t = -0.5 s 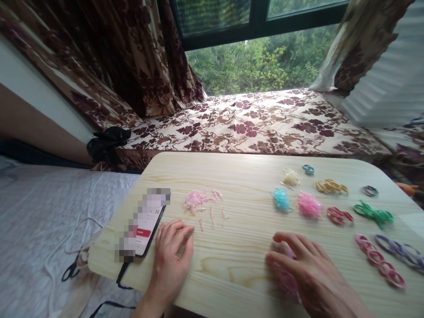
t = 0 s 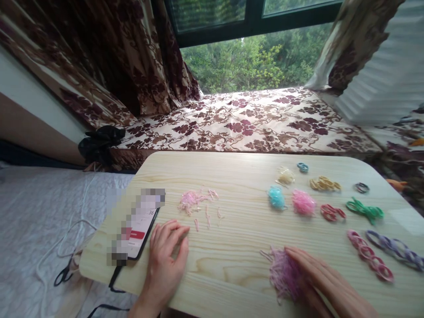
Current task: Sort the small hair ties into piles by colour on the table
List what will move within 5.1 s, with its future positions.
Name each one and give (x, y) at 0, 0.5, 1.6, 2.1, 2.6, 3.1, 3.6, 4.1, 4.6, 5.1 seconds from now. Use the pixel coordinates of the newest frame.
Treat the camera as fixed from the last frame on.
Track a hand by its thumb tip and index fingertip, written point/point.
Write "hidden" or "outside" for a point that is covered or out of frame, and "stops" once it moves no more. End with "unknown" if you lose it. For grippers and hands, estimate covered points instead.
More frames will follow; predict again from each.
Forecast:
pile of small purple hair ties: (286, 272) (285, 265) (283, 254) stops
small pale yellow hair tie: (219, 223) (219, 223) (219, 223) (219, 223) (219, 223) (219, 223) (219, 223) (219, 223) (222, 219) (295, 174)
right hand: (308, 282)/(288, 248) (281, 273)/(282, 240) unknown

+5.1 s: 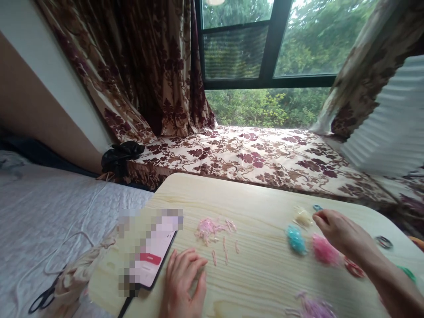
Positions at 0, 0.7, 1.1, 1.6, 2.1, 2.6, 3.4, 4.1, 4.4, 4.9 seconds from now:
small pink hair tie: (237, 247) (237, 247) (237, 247) (237, 247) (237, 247) (237, 247) (237, 247) (234, 251) (237, 253) (308, 289)
small lilac-pink hair tie: (226, 257) (226, 257) (226, 257) (226, 257) (226, 258) (234, 254) (230, 254) (230, 251) (234, 251) (308, 288)
right hand: (315, 212)/(316, 222) (261, 263)/(251, 251) (242, 276)/(224, 262) (236, 275)/(212, 256) (255, 289)/(225, 266) (258, 281)/(235, 261) (257, 273)/(238, 255) (234, 249)/(237, 258) (239, 248)/(244, 265) (297, 288)/(307, 304)

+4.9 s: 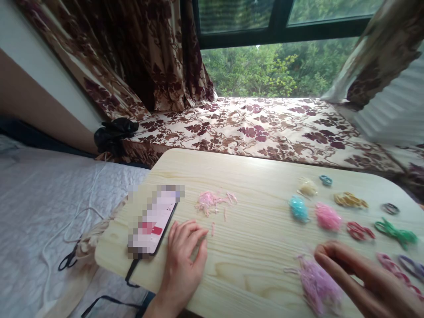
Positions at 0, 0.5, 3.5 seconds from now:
small pink hair tie: (316, 256) (344, 282) (329, 247)
small lilac-pink hair tie: (316, 256) (337, 281) hidden
right hand: (306, 256)/(314, 269) (337, 281)/(342, 303) unknown

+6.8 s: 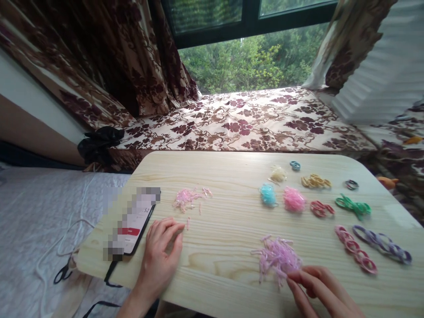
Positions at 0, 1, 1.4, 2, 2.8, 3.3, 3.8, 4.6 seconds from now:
pile of small purple hair ties: (279, 258) (279, 258) (276, 257) (271, 254) (274, 260) (278, 255) stops

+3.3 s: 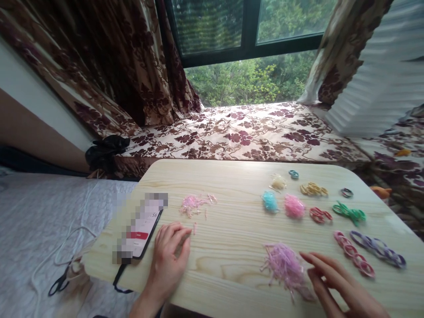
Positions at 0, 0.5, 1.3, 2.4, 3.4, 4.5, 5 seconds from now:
small pink hair tie: (205, 215) (205, 215) (207, 209) (210, 217) (213, 225) (275, 226) (303, 204)

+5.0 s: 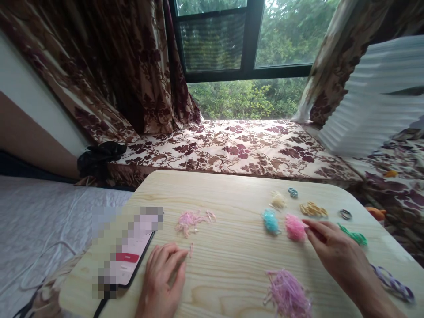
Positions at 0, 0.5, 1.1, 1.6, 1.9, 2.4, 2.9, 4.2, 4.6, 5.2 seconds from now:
small pink hair tie: (191, 250) (191, 250) (191, 250) (191, 250) (194, 248) (207, 247) (300, 224) hidden hidden hidden
small pale yellow hair tie: hidden hidden hidden hidden hidden hidden hidden (196, 228) (201, 230) (281, 197)
left hand: (177, 261)/(185, 253) (173, 261)/(183, 244) (173, 263)/(182, 245) (174, 265)/(183, 247) (175, 264)/(183, 247) (174, 262)/(183, 248) stops

